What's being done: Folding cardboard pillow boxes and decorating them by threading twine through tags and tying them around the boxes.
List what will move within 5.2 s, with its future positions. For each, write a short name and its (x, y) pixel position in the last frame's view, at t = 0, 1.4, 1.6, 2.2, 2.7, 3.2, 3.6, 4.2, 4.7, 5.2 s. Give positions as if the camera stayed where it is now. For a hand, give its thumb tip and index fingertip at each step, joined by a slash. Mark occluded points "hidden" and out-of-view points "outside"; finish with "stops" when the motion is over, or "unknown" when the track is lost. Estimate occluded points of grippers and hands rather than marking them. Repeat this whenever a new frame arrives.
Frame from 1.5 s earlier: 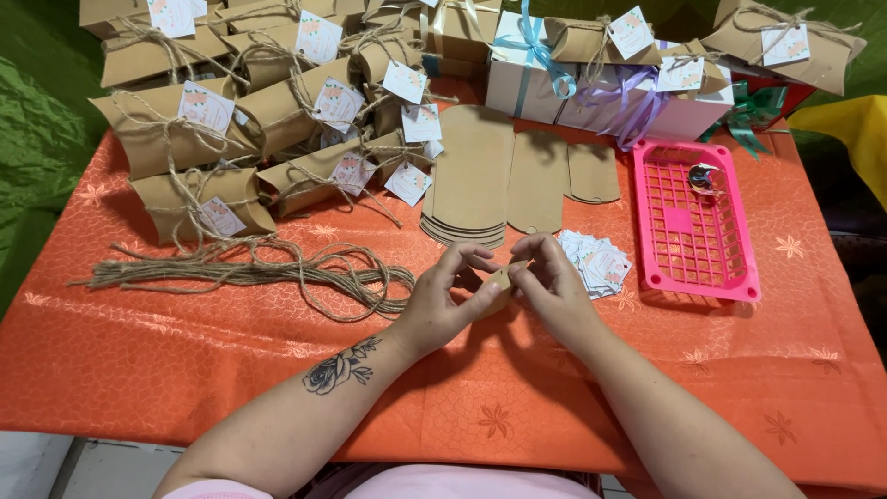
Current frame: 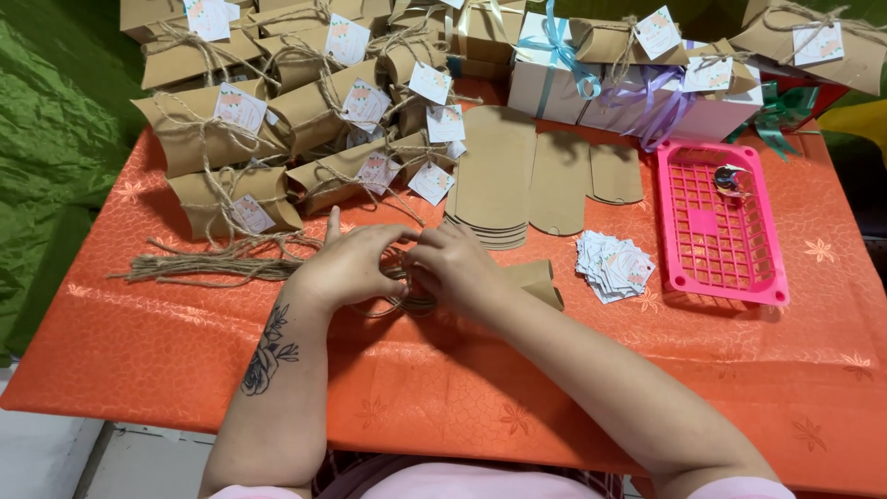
small kraft pillow box: (532, 286) (532, 286) (532, 286) (532, 286) (532, 286) (532, 286) (527, 291) (528, 274) (522, 276) (523, 256)
strand of jute twine: hidden (718, 164) (687, 198) (611, 199) (681, 232) (568, 278) (546, 284) (676, 316) (677, 314) (665, 306)
left hand: (405, 293)/(412, 240) (354, 240)/(357, 244) (373, 218)/(374, 204) (555, 233)/(560, 235) (532, 235)/(538, 221) (480, 292)/(493, 289) (488, 301)/(491, 292) (500, 275)/(492, 282) (503, 276)/(495, 288) (513, 262)/(512, 276)
right hand: (412, 270)/(411, 263) (759, 150)/(757, 151) (730, 182)/(725, 173) (657, 255)/(657, 227) (800, 241)/(813, 212) (583, 277)/(573, 270) (569, 298)/(562, 290) (552, 269)/(552, 291) (548, 261)/(554, 279) (554, 256)/(544, 269)

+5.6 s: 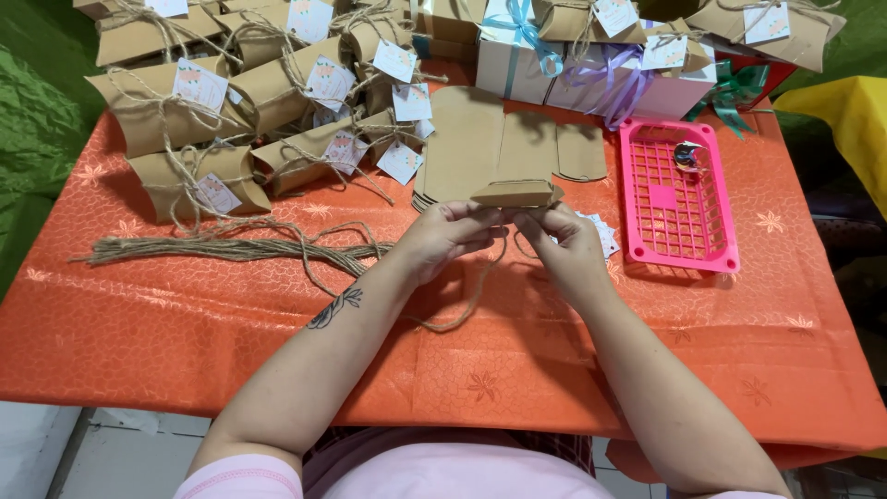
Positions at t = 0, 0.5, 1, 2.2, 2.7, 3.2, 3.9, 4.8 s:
small kraft pillow box: (516, 194) (511, 202) (514, 206) (475, 255) (484, 216) (516, 212) (517, 219) (508, 221)
strand of jute twine: (492, 263) (485, 265) (499, 267) (484, 293) (485, 244) (515, 242) (497, 248) (528, 255)
left hand: (501, 214)/(503, 212) (494, 214)/(507, 205) (495, 222)/(488, 228) (472, 262)/(467, 223) (460, 210)/(469, 214) (480, 218)/(485, 217) (488, 228)/(489, 254) (494, 233)/(492, 261)
right hand: (520, 219)/(511, 218) (507, 229)/(500, 234) (504, 226)/(498, 233) (496, 253)/(490, 233) (521, 214)/(522, 210) (522, 223)/(518, 221) (515, 238)/(516, 223) (508, 256)/(498, 220)

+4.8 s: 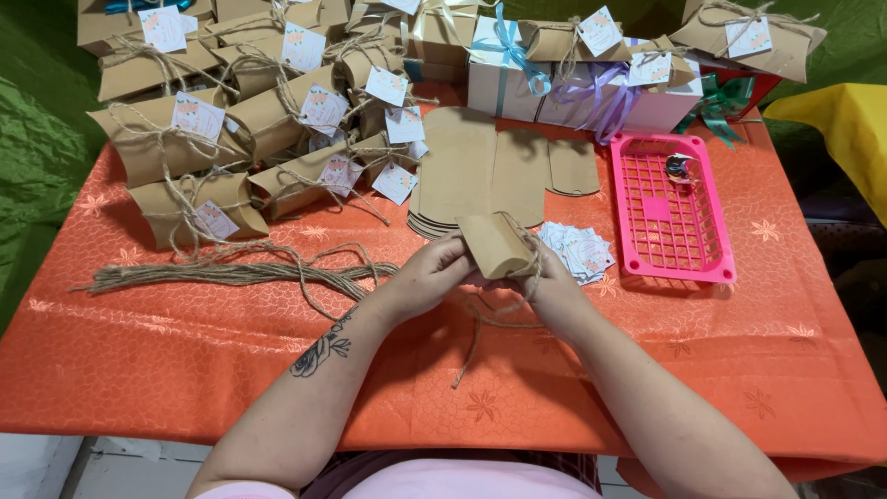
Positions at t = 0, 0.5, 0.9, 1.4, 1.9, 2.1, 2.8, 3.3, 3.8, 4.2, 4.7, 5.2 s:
small kraft pillow box: (496, 244) (489, 216) (498, 230) (459, 219) (451, 212) (476, 220) (462, 257) (468, 278) (479, 297) (476, 291) (476, 290) (481, 295)
strand of jute twine: (521, 274) (497, 248) (501, 258) (490, 243) (482, 241) (490, 249) (509, 228) (569, 169) (481, 202) (467, 243) (469, 246) (477, 248)
left hand: (485, 254)/(485, 281) (487, 244)/(487, 252) (500, 275)/(491, 245) (463, 228)/(451, 192) (445, 224)/(430, 185) (464, 232)/(456, 196) (466, 253)/(451, 228) (466, 271)/(455, 252) (472, 301)/(467, 260) (456, 277)/(461, 258) (455, 277)/(461, 270) (475, 279)/(478, 275)
right hand: (502, 276)/(490, 240) (510, 257)/(488, 230) (501, 244)/(495, 225) (510, 249)/(507, 226) (495, 270)/(495, 255) (510, 243)/(500, 235) (547, 231)/(532, 218) (608, 160)/(562, 126) (534, 192)/(533, 137) (495, 275)/(493, 271) (490, 277)/(484, 271) (498, 271)/(489, 268)

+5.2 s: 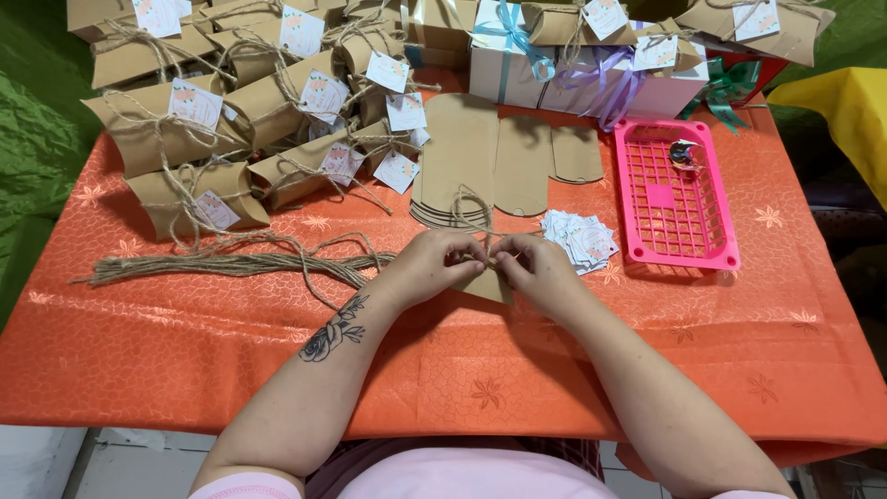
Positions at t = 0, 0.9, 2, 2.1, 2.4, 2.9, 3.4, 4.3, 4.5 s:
small kraft pillow box: (486, 283) (485, 278) (487, 277) (487, 277) (488, 277) (497, 215) (489, 208) (494, 220) (496, 223)
strand of jute twine: (482, 236) (494, 256) (492, 262) (491, 266) (491, 273) (493, 212) (483, 196) (491, 204) (492, 208)
left hand: (480, 267)/(483, 262) (479, 267)/(464, 261) (477, 274)/(467, 269) (477, 278)/(466, 272) (476, 274)/(461, 268) (469, 223)/(469, 227) (454, 209)/(465, 212) (469, 237)/(491, 234) (480, 234)/(499, 230)
right hand: (503, 258)/(493, 255) (512, 256)/(541, 265) (510, 263)/(505, 256) (503, 261)/(496, 248) (504, 274)/(505, 259) (521, 224)/(527, 214) (531, 220)/(519, 212) (520, 231)/(509, 226) (516, 235)/(506, 227)

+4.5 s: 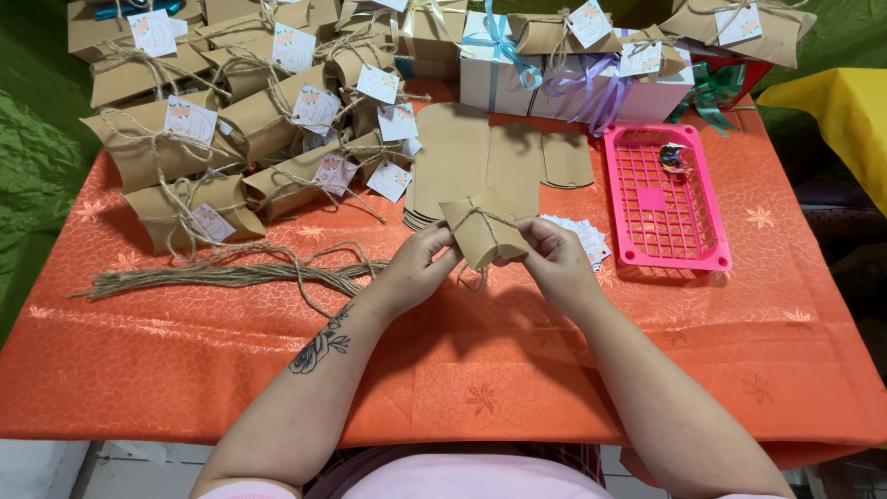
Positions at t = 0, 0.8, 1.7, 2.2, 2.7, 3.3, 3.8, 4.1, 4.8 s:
small kraft pillow box: (484, 230) (491, 223) (466, 262) (467, 265) (463, 267) (464, 275) stops
strand of jute twine: (480, 215) (497, 219) (493, 273) (481, 267) (474, 267) (468, 272) (461, 261) (460, 263) (467, 292)
white floral gift tag: hidden hidden hidden hidden hidden hidden (561, 228) (522, 255) (492, 256)
left hand: (468, 241)/(487, 237) (471, 230)/(462, 256) (471, 291)/(462, 241) (475, 295)/(468, 247) (465, 269)/(478, 233) (458, 251)/(473, 235) (465, 257)/(478, 254) (458, 245)/(479, 233) (472, 249)/(472, 246)
right hand: (504, 242)/(494, 234) (500, 236)/(504, 243) (526, 268)/(531, 284) (501, 252)/(494, 264) (490, 278)/(484, 272) (588, 269)/(582, 252) (584, 225)/(583, 225) (543, 241)/(533, 225) (502, 259)/(509, 253)

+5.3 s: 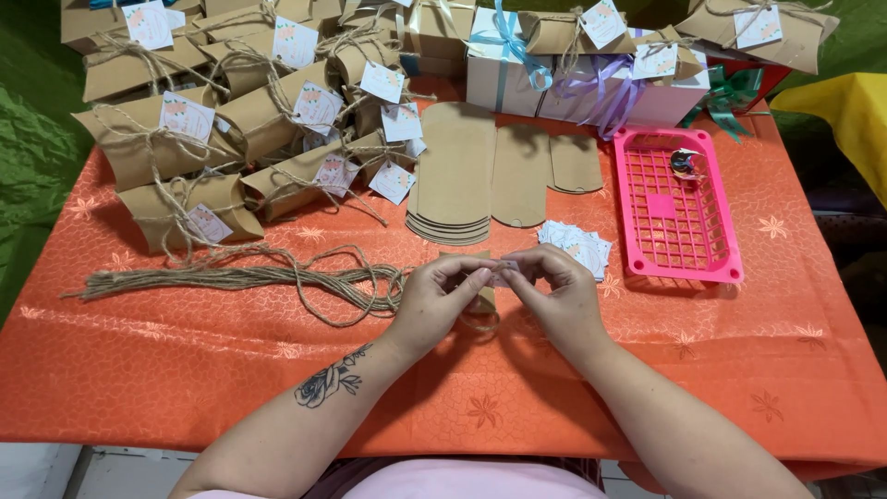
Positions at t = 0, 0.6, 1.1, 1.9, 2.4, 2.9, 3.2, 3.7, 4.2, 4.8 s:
small kraft pillow box: (478, 299) (478, 299) (478, 299) (478, 299) (478, 299) (478, 299) (478, 299) (478, 299) (455, 276) (468, 286)
strand of jute twine: (481, 308) (481, 278) (487, 289) (488, 310) (488, 311) (505, 266) (518, 266) (482, 283) (468, 282) (472, 276)
white floral gift tag: (499, 273) (497, 281) (493, 284) (496, 259) (495, 263) (507, 266) (510, 272) (527, 281) (509, 293) (532, 297)
left hand: (489, 274)/(498, 264) (491, 282)/(490, 273) (489, 282)/(488, 273) (489, 280)/(489, 268) (488, 279)/(489, 278) (482, 271)/(480, 272) (486, 278)/(481, 278) (404, 272)/(400, 253) (421, 255)/(427, 240) (461, 275)/(461, 276)
right hand: (505, 271)/(503, 258) (512, 273)/(495, 264) (502, 276)/(495, 268) (502, 275)/(494, 272) (503, 279)/(497, 280) (569, 239)/(567, 237) (606, 218)/(608, 217) (577, 240)/(567, 229) (554, 237)/(560, 225) (538, 246)/(527, 240)

